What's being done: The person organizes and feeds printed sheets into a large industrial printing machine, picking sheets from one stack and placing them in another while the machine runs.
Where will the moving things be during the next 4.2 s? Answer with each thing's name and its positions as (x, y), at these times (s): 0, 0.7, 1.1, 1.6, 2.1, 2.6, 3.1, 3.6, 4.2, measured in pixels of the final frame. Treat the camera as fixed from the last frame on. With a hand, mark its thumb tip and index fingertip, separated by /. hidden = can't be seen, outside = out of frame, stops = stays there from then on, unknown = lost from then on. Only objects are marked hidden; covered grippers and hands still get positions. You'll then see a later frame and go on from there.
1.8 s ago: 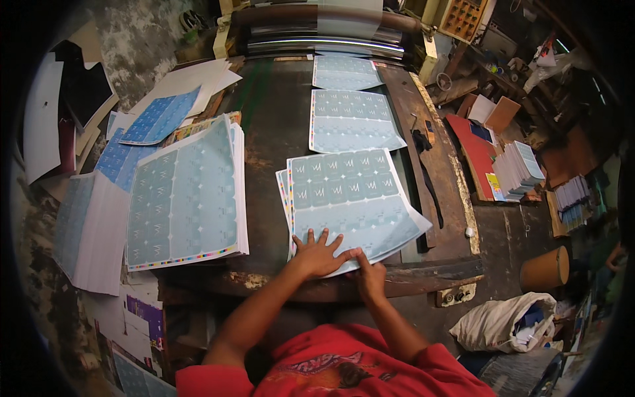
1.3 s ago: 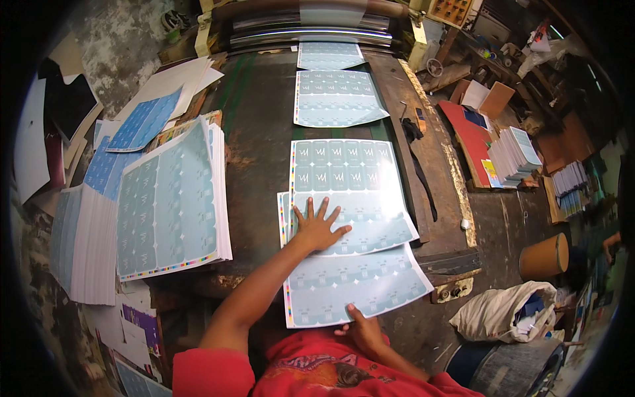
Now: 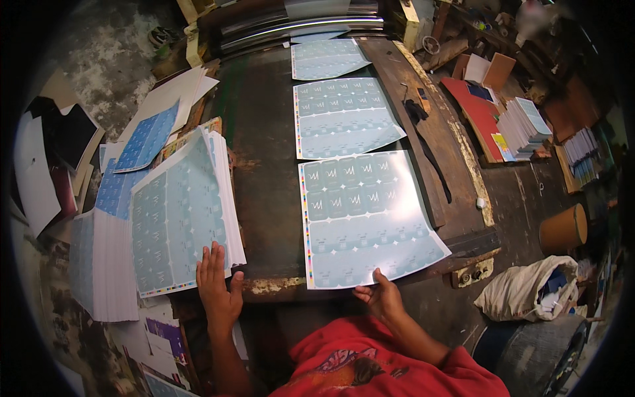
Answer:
blue printed sheet: (365, 218) (365, 170) stops
blue printed sheet: (179, 218) (163, 219) (299, 217) (367, 247) (365, 219) (362, 193) (355, 165) (310, 82) (310, 82)
blue printed sheet: hidden hidden hidden (175, 219) (175, 219) (175, 219) (175, 219) (250, 195) (364, 223)
left hand: (244, 274)/(221, 248) (186, 267)/(199, 258) (300, 319)/(300, 307) (231, 265)/(222, 254) (222, 258)/(223, 250) (228, 264)/(227, 256) (225, 261)/(223, 252) (278, 294)/(279, 287) (232, 266)/(220, 252)
right hand: (378, 270)/(366, 272) (372, 229)/(365, 228) (354, 257)/(345, 254) (372, 295)/(363, 299) (384, 260)/(367, 268) (381, 262)/(369, 258) (337, 185)/(341, 168) (344, 244)/(328, 242) (370, 278)/(357, 283)

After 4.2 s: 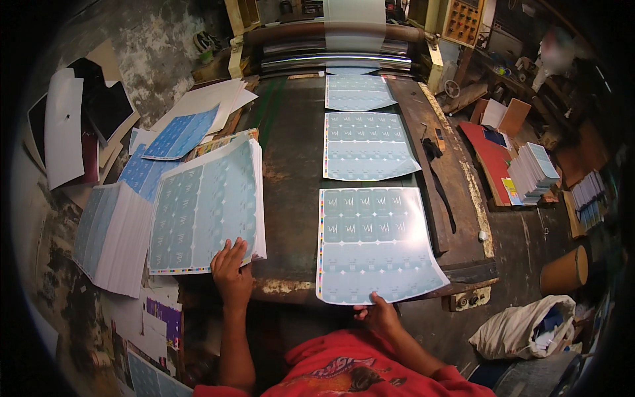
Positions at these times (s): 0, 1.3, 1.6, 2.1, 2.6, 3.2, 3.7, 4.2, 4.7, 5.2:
blue printed sheet: (375, 243) (355, 105) (355, 105) (355, 105) (355, 105) (355, 105) (355, 105) (355, 105) (355, 105) hidden
blue printed sheet: (203, 208) (203, 208) (200, 209) (325, 222) (372, 214) (373, 181) (364, 152) stops
blue printed sheet: hidden hidden hidden (204, 209) (204, 209) (201, 209) (355, 239) (377, 240) (378, 200) (378, 200)
left hand: (252, 259)/(244, 244) (254, 257)/(249, 244) (220, 253)/(223, 243) (306, 299)/(301, 277) (252, 258)/(246, 245) (225, 251)/(233, 247) (287, 274)/(275, 251) (253, 257)/(245, 244) (234, 254)/(235, 245) (244, 250)/(238, 239)
right hand: (375, 293)/(362, 298) outside outside (352, 275)/(344, 277) (373, 256)/(360, 263) (371, 224)/(359, 227) (364, 284)/(355, 286) (379, 284)/(364, 290) (374, 260)/(369, 258) (394, 288)/(386, 291)

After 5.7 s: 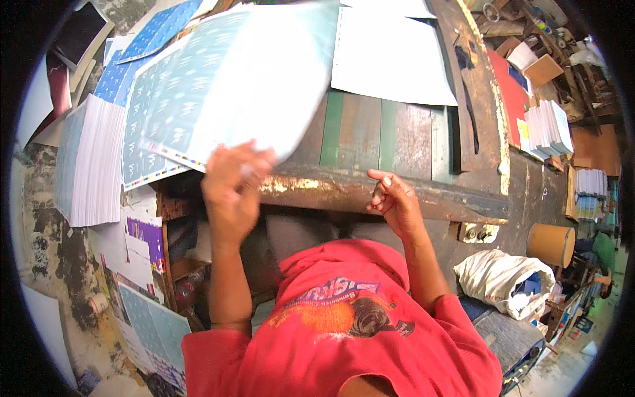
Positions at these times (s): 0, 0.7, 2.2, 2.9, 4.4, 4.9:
blue printed sheet: (243, 89) (396, 138) outside stops
blue printed sheet: hidden (177, 100) (400, 159) (406, 106) outside outside
blue printed sheet: hidden hidden (176, 100) (165, 98) (408, 156) (412, 108)
left hand: (263, 167)/(265, 157) (237, 154)/(228, 138) (245, 152)/(232, 129) (236, 147)/(241, 139) (238, 142)/(233, 134) (245, 156)/(235, 140)
right hand: (388, 177)/(372, 175) (390, 191)/(371, 195) (386, 224)/(372, 225) (404, 175)/(385, 173) (400, 209)/(382, 210) (405, 216)/(396, 209)

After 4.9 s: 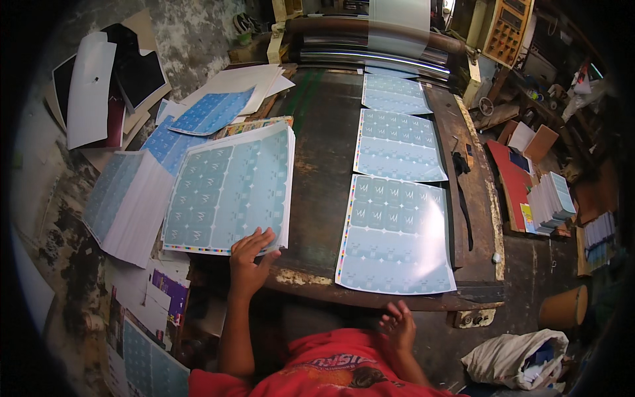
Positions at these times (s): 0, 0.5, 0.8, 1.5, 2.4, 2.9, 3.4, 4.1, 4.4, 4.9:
blue printed sheet: (228, 191) (224, 187) (351, 195) (399, 268) (414, 91) stops
blue printed sheet: hidden hidden (232, 196) (232, 196) (232, 196) (281, 205) (394, 265) (402, 248) (440, 137) (440, 137)
blue printed sheet: hidden hidden hidden hidden hidden hidden (230, 188) (225, 190) (298, 219) (387, 273)
left hand: (279, 250)/(273, 237) (235, 225)/(252, 221) (318, 266)/(323, 263) (335, 300)/(341, 298) (332, 268)/(319, 233) (302, 283)/(303, 270) (286, 247)/(277, 226) (263, 228)/(265, 225) (314, 284)/(318, 278) (331, 315)/(337, 316)
right hand: (406, 310)/(398, 304) (405, 283)/(408, 280) (403, 279)/(406, 276) (397, 298)/(401, 293) (388, 312)/(394, 305) (386, 291)/(369, 283) (383, 307)/(372, 308) (406, 290)/(387, 291) (407, 291)/(397, 283) (400, 310)/(386, 296)

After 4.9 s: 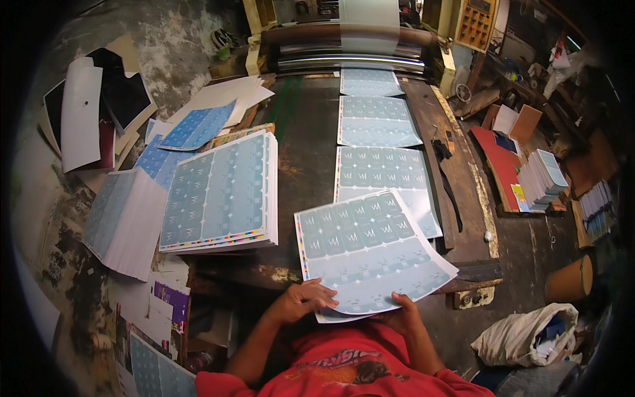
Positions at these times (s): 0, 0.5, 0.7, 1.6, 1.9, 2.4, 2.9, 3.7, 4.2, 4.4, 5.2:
blue printed sheet: (369, 253) (370, 242) (378, 244) (403, 200) (401, 190) (399, 123) stops
blue printed sheet: (369, 263) (374, 261) (377, 268) (386, 278) (388, 280) (394, 270) (388, 252) (390, 216) (389, 193) (387, 185) (378, 108)
blue printed sheet: hidden hidden hidden hidden hidden hidden (392, 275) (383, 287) (384, 280) (386, 281) (385, 251)
left hand: (325, 304)/(331, 306) (329, 290)/(332, 294) (332, 294)/(335, 298) (347, 237)/(348, 240) (347, 220)/(346, 215) (362, 301)/(370, 264) (367, 318)/(378, 303) (353, 274)/(380, 258) (354, 241)/(379, 222) (355, 230)/(376, 207) (298, 268)/(291, 228)
right hand: (395, 296)/(381, 285) (383, 302)/(384, 293) (382, 314)/(383, 308) (377, 316)/(379, 308) (378, 323)/(379, 314) (384, 327)/(386, 317) (387, 317)/(381, 312) (384, 315)/(376, 317) (381, 319)/(372, 318) (384, 324)/(374, 322) (401, 297)/(388, 303)

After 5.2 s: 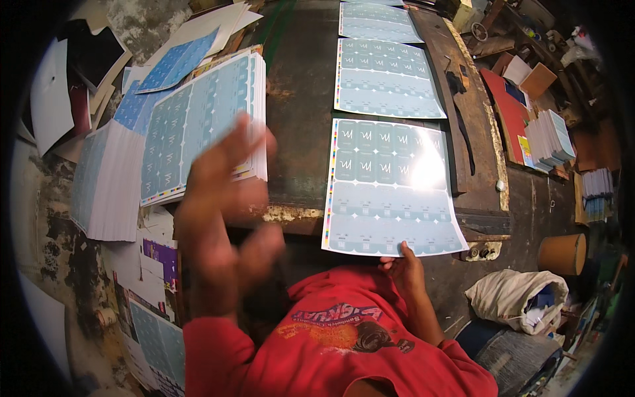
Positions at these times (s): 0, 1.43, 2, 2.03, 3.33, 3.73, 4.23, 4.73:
blue printed sheet: (389, 187) (334, 17) stops
blue printed sheet: (196, 127) (223, 119) (389, 188) (391, 189) (365, 84) stops
blue printed sheet: hidden hidden (196, 126) (196, 126) (364, 186) (372, 182) (367, 177) (395, 147)
left hand: (286, 227)/(273, 170) (235, 179)/(242, 173) (263, 181)/(245, 157) (260, 179)/(245, 158) (262, 177)/(235, 157) (241, 162)/(219, 146) (222, 152)/(213, 149) (249, 188)/(241, 172)
right hand: (407, 242)/(391, 247) (350, 187)/(337, 180) (383, 240)/(371, 246) (384, 242)/(371, 247) (399, 236)/(391, 239) (400, 242)/(391, 245) (401, 238)/(390, 242) (407, 190)/(389, 196)

